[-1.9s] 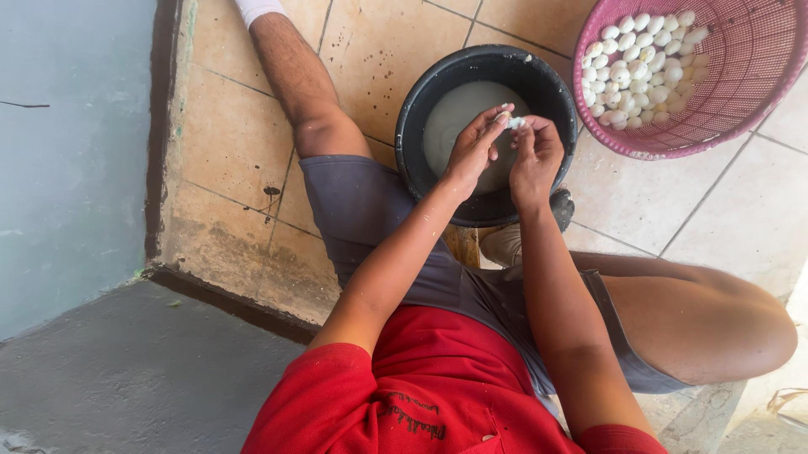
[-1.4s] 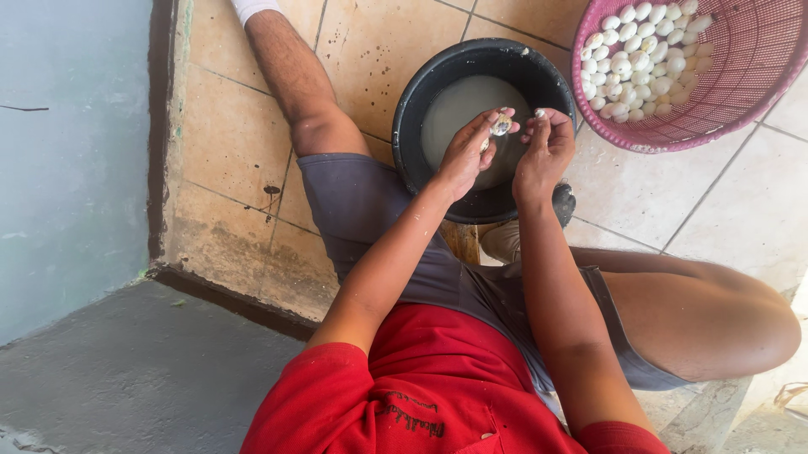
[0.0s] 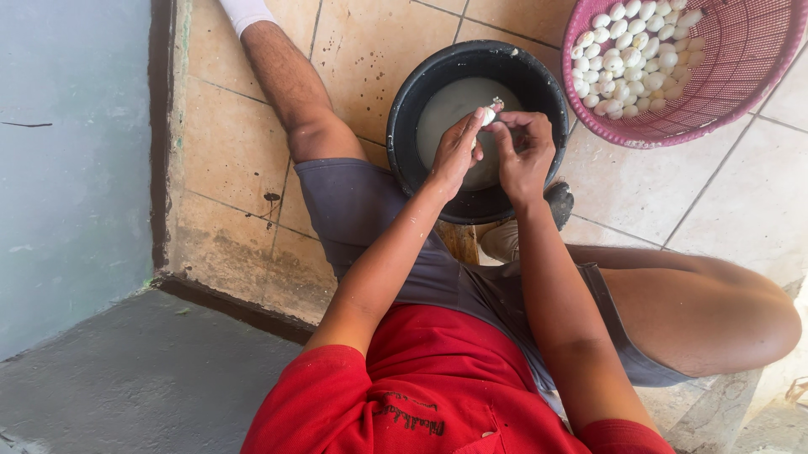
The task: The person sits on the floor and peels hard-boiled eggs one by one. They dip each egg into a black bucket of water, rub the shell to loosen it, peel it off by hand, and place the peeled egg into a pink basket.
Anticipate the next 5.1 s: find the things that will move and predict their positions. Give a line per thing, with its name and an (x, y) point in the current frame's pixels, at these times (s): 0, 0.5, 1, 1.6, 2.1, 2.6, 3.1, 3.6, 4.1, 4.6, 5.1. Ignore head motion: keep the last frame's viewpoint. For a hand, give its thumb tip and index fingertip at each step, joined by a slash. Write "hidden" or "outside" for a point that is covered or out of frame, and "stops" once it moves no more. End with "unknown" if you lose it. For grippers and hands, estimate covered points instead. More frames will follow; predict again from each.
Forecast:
small hard-boiled egg: (486, 116) (496, 121) (485, 124) (489, 162) hidden hidden hidden hidden hidden hidden hidden
left hand: (481, 111)/(501, 109) (488, 115)/(509, 116) (483, 114)/(502, 118) (514, 160)/(518, 129) unknown
right hand: (496, 127)/(506, 120) (504, 127)/(508, 128) (510, 126)/(509, 129) (517, 141)/(496, 140) (477, 145)/(467, 136) (483, 192)/(476, 175) (670, 136)/(662, 117) (489, 201)/(493, 183) (476, 203)/(478, 180) (477, 222)/(477, 214) (493, 182)/(494, 167)

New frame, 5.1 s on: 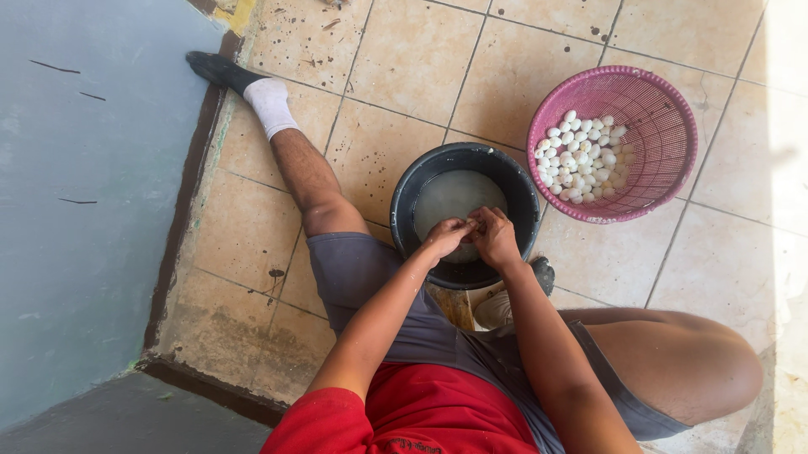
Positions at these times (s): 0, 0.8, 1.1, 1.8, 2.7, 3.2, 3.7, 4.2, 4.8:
small hard-boiled egg: (472, 223) (467, 204) (468, 204) (473, 205) (465, 196) (473, 200) (471, 200) (479, 205) (460, 196)
left hand: (474, 223)/(473, 230) (474, 204)/(468, 208) (471, 205)/(471, 199) (468, 203)/(475, 199) (460, 197)/(466, 189) (467, 203)/(471, 193) (459, 197)/(472, 192) (465, 199)/(473, 197) (459, 199)/(460, 186)
right hand: (474, 229)/(474, 216) (475, 209)/(478, 205) (474, 210)/(477, 206) (476, 207)/(479, 205) (484, 202)/(484, 197) (482, 198)/(483, 200) (494, 196)/(489, 196) (498, 195)/(493, 196) (471, 206)/(477, 195)

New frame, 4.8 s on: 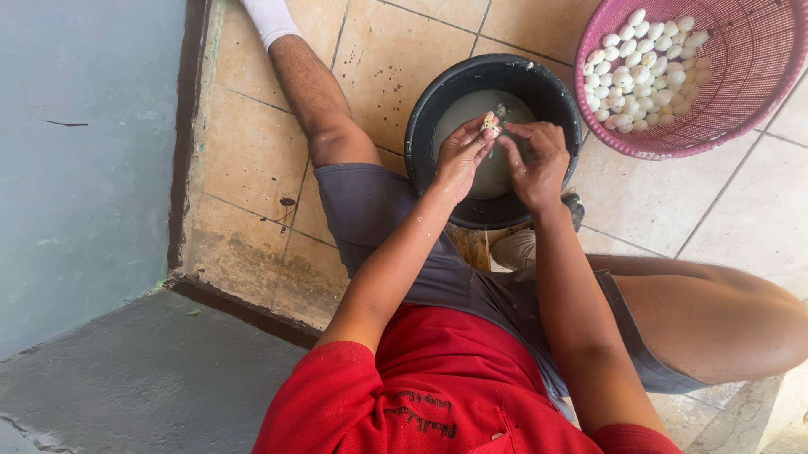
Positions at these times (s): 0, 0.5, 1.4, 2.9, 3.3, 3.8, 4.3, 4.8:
left hand: (489, 132)/(491, 117) (501, 136)/(502, 116) (477, 152)/(474, 155) (615, 73)/(612, 92) (510, 184)/(497, 154) (492, 193)/(495, 188) (482, 189)/(483, 185) (482, 153)/(478, 157)
right hand: (504, 142)/(512, 129) (512, 135)/(516, 133) (505, 150)/(520, 123) (696, 124)/(706, 114) (637, 100)/(638, 88) (650, 97)/(652, 95) (649, 90)/(654, 92) (506, 165)/(524, 135)

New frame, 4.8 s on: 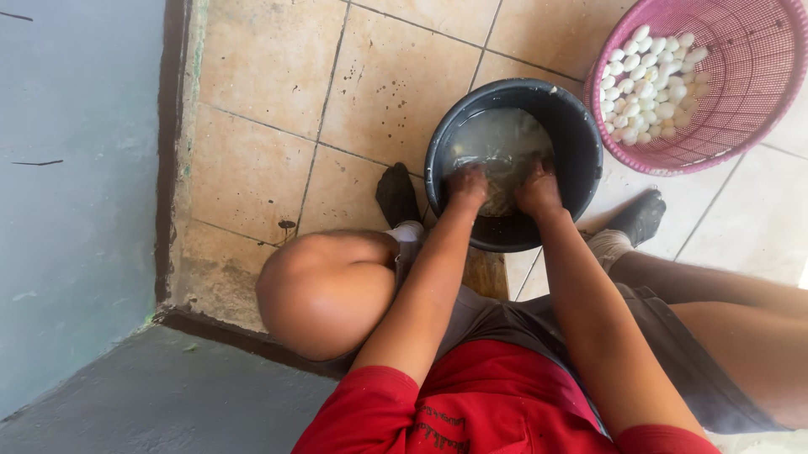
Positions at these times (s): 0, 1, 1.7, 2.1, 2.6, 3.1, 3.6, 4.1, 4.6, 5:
left hand: (489, 169)/(483, 171) (501, 144)/(500, 130) (487, 192)/(489, 185) (485, 185)/(486, 182) (518, 172)/(508, 173) (555, 146)/(556, 148) (560, 145)/(565, 137) (562, 139)/(565, 134) (563, 140)/(569, 137) (570, 140)/(581, 132)
right hand: (517, 185)/(535, 155) (524, 131)/(518, 121) (515, 222)/(515, 221) (512, 220)/(525, 213) (526, 187)/(524, 181) (562, 161)/(571, 151) (571, 163)/(573, 145) (583, 151)/(584, 151) (586, 148)/(587, 149) (589, 142)/(583, 144)

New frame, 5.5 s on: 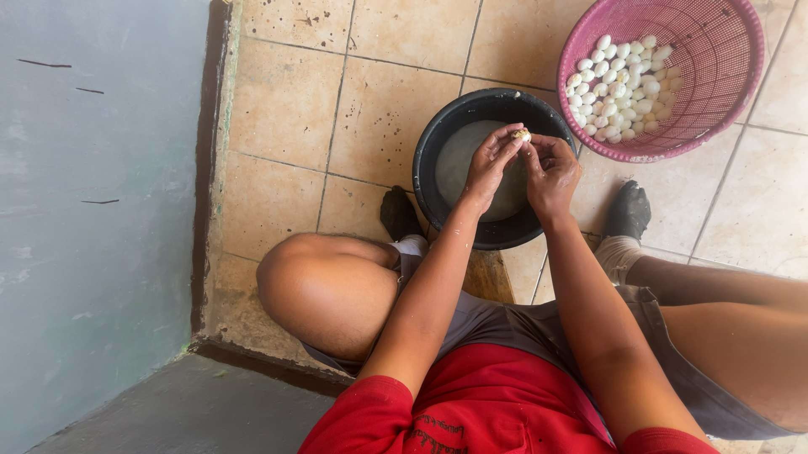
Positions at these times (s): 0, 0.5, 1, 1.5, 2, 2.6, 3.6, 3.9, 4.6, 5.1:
small hard-boiled egg: (523, 135) (529, 141) (520, 140) (513, 143) (521, 142) (518, 142) (499, 139) (494, 135) (504, 141) (512, 149)
left hand: (517, 141)/(520, 128) (518, 139)/(531, 131) (515, 137)/(525, 133) (516, 143)/(516, 145) (510, 137)/(526, 135) (512, 142)/(524, 138) (492, 135)/(494, 121) (488, 134)/(486, 118) (501, 144)/(495, 122) (502, 148)/(510, 131)
right hand: (524, 144)/(529, 140) (547, 139)/(541, 142) (550, 139)/(542, 142) (524, 148)/(526, 142) (538, 144)/(534, 147) (544, 140)/(541, 144) (558, 150)/(553, 156) (553, 156)/(548, 164) (514, 152)/(523, 146) (536, 148)/(540, 146)

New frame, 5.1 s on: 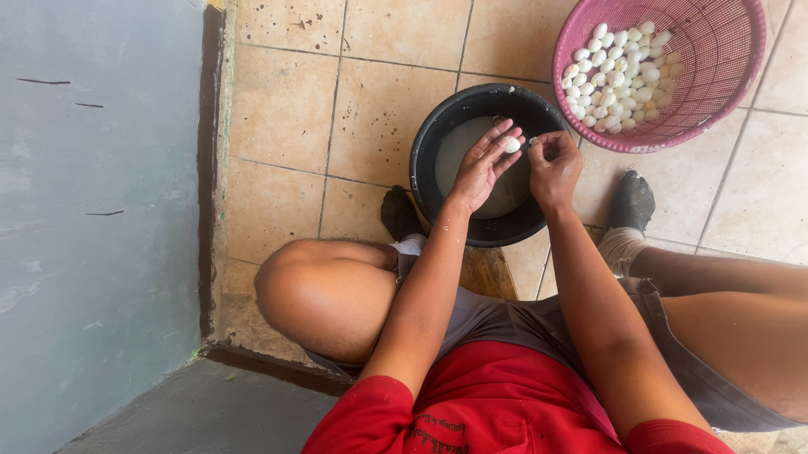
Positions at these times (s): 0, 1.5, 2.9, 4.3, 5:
left hand: (500, 144)/(508, 127) (490, 165)/(497, 179) (511, 162)/(516, 170) (519, 145)/(525, 142) (512, 136)/(520, 127)
right hand: (535, 143)/(539, 141) (497, 221)/(498, 212) (510, 170)/(518, 163) (531, 146)/(532, 148) (534, 139)/(531, 145)

